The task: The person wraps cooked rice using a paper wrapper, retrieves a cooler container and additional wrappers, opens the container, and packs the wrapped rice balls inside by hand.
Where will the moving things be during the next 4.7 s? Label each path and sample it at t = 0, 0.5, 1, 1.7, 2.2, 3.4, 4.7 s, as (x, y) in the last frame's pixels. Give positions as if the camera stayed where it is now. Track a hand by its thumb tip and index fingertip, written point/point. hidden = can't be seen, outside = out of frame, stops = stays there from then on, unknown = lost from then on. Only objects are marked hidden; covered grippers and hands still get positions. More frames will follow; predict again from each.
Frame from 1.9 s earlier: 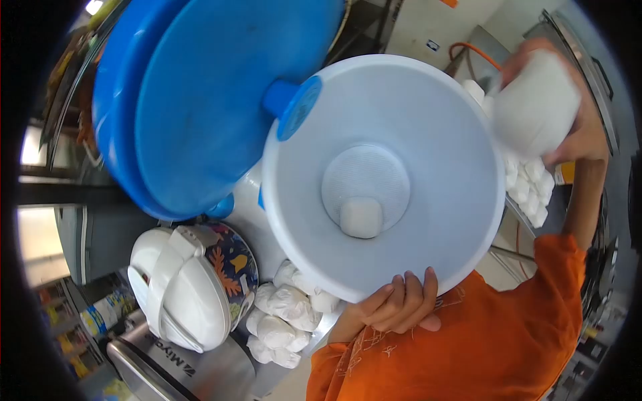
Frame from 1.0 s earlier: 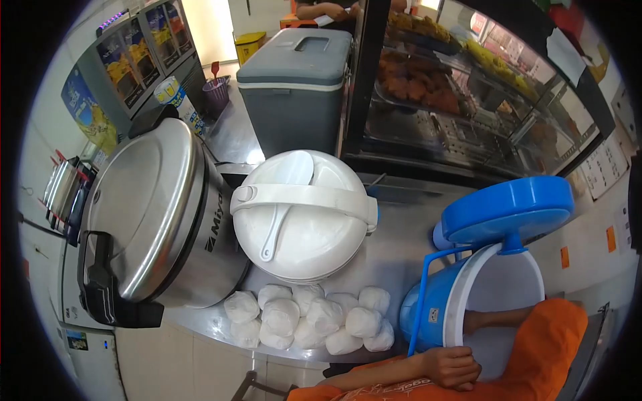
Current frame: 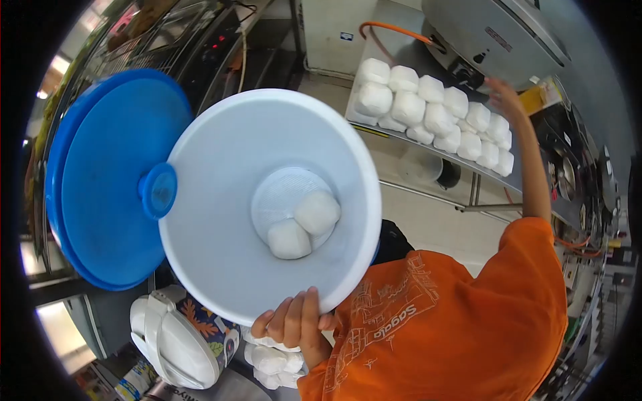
paper-wrapped rice ball: (317, 213) (317, 213) (317, 213) (317, 213) (297, 194) (317, 209) (317, 209)
paper-wrapped rice ball: (497, 126) (496, 125) (491, 94) (296, 193) hidden (296, 184) (296, 184)
left hand: (318, 322)/(309, 289) (317, 321)/(308, 291) (322, 318)/(315, 291) (314, 309)/(300, 298) (322, 311)/(307, 298) (318, 310)/(308, 293) (315, 302)/(312, 288)
right hand: (484, 78)/(488, 81) (465, 112)/(489, 108) (485, 89)/(499, 88) (310, 180)/(285, 204) (320, 196)/(286, 201) (250, 250)/(216, 231) (416, 76)/(393, 11)

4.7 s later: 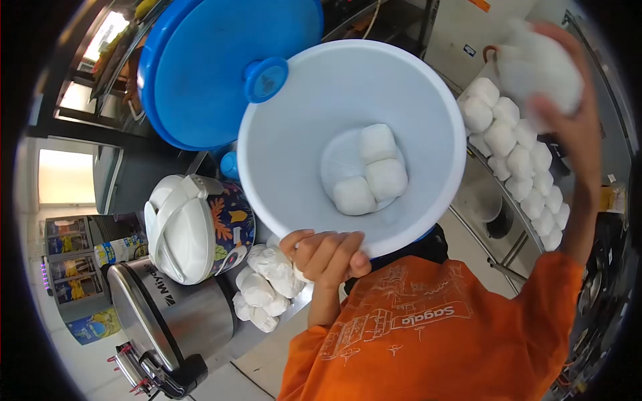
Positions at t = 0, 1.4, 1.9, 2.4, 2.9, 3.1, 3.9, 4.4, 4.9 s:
paper-wrapped rice ball: (540, 75) (317, 138) (297, 146) (330, 133) (342, 141) stops
paper-wrapped rice ball: hidden hidden hidden hidden hidden hidden (551, 115) (304, 166) (309, 177)
left hand: (358, 245)/(358, 235) (354, 249)/(356, 235) (359, 253)/(358, 237) (358, 248)/(357, 236) (354, 252)/(356, 237) (353, 257)/(358, 235) (354, 257)/(358, 238) (360, 254)/(358, 236) (361, 254)/(360, 240)
right hand: (532, 103)/(532, 46) (338, 163)/(329, 159) (343, 215)/(343, 206) (337, 160)/(339, 155) (319, 159)/(299, 138) (519, 56)/(498, 35) (554, 128)/(555, 106) (313, 190)/(308, 151) (324, 195)/(319, 160)

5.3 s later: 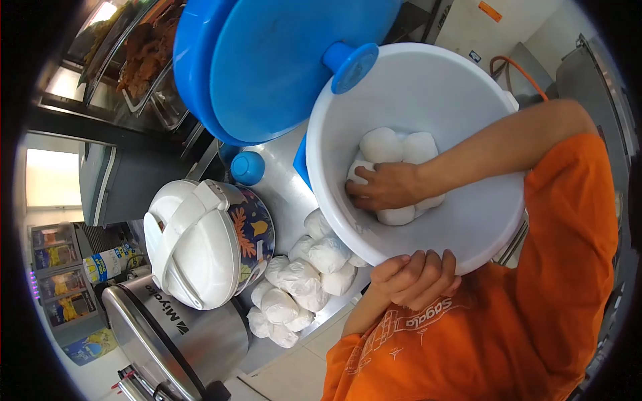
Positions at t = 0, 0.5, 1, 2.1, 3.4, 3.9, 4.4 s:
paper-wrapped rice ball: (361, 175) (367, 183) (367, 183) (363, 175) (365, 194) (397, 208) hidden
paper-wrapped rice ball: hidden hidden hidden hidden (518, 150) (488, 170) (369, 193)
paper-wrapped rice ball: (395, 214) (395, 214) (395, 214) (395, 214) (395, 209) (425, 234) hidden
left hand: (454, 275)/(446, 257) (456, 277)/(446, 255) (453, 274)/(446, 259) (383, 206)/(394, 185) (377, 219)/(372, 192) (348, 204)/(374, 179) (309, 274)/(313, 260)
right hand: (377, 200)/(359, 197) (384, 192)/(357, 176) (397, 226)/(378, 217) (489, 242)/(500, 230) (511, 155)/(523, 134) (489, 195)/(462, 135) (399, 225)/(358, 198)

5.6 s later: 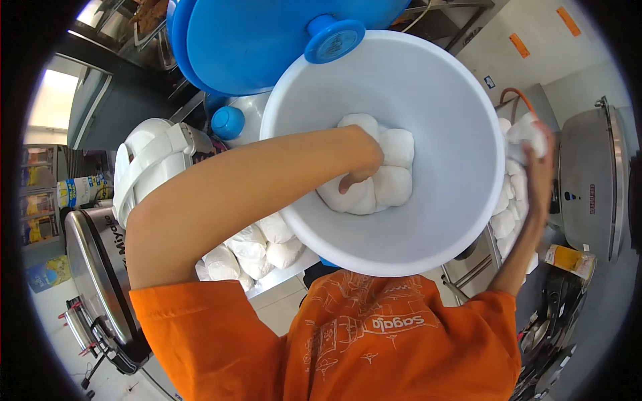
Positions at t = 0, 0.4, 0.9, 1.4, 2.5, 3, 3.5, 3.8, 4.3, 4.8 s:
paper-wrapped rice ball: (526, 137) (407, 191) (389, 199) (384, 206) (382, 203) stops
paper-wrapped rice ball: hidden hidden hidden hidden hidden (524, 230) (542, 204) (501, 151) (412, 172) (408, 173)
left hand: (334, 190)/(359, 176) (331, 182)/(359, 173) (343, 189)/(362, 173) (333, 197)/(354, 177) (374, 219)/(394, 180) (375, 191)/(376, 164) (377, 159)/(371, 138) (366, 158)/(358, 134) (372, 166)/(359, 136) (343, 196)/(365, 174)
right hand: (522, 145)/(533, 125) (439, 216)/(401, 209) (382, 203)/(377, 183) (387, 221)/(362, 185) (519, 158)/(534, 151) (531, 201)/(534, 212) (545, 199)/(548, 200) (519, 171)/(503, 108) (414, 178)/(405, 166) (416, 177)/(388, 166)

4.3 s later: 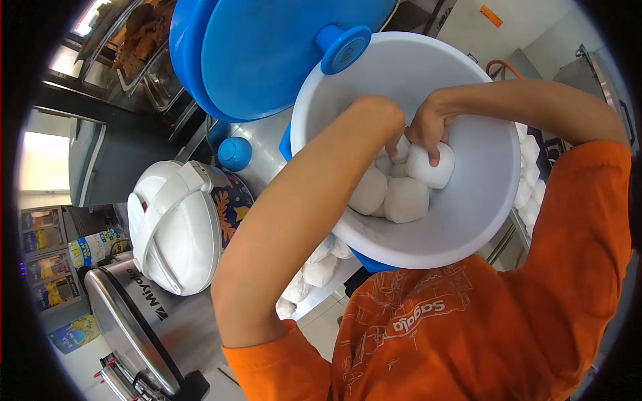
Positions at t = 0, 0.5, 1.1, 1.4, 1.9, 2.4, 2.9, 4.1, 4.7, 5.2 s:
paper-wrapped rice ball: hidden hidden hidden hidden (537, 148) (419, 135) hidden (415, 133) stops
paper-wrapped rice ball: hidden hidden hidden hidden hidden hidden hidden hidden (519, 131) (407, 159)
left hand: (395, 166)/(374, 140) (373, 202)/(385, 176) (365, 193)/(385, 162) (392, 142)/(401, 126) (393, 108)/(395, 96) (353, 183)/(344, 152) (362, 204)/(358, 166) (388, 142)/(407, 111) (407, 122)/(417, 107) (372, 77)/(381, 52)
right hand: (434, 169)/(421, 159) (435, 168)/(405, 163) (422, 130)/(396, 103) (536, 97)/(538, 80) (534, 150)/(541, 136) (443, 148)/(399, 119) (411, 132)/(374, 130) (521, 60)/(508, 20) (515, 134)/(518, 116) (439, 171)/(388, 145)

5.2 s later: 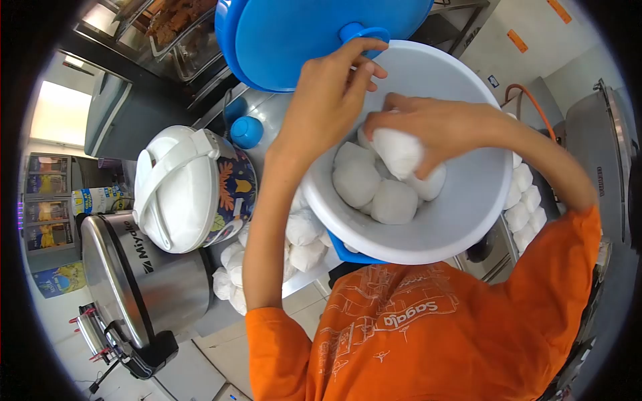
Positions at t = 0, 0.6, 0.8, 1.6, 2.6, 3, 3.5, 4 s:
paper-wrapped rice ball: (397, 150) (375, 163) (379, 161) (382, 163) stops
paper-wrapped rice ball: hidden hidden hidden hidden (507, 124) (443, 101) (370, 141) hidden
left hand: (370, 71)/(383, 50) (387, 90)/(390, 70) (386, 91)/(389, 74) (385, 92)/(387, 78) (395, 108)/(396, 98) (388, 31)/(402, 15) (396, 60)/(410, 49) (401, 69)/(415, 63)
right hand: (428, 168)/(382, 137) (396, 180)/(355, 153) (395, 174)/(360, 150) (396, 166)/(366, 137) (501, 127)/(504, 110) (433, 121)/(431, 63) (361, 152)/(357, 111) (354, 149)/(344, 136)

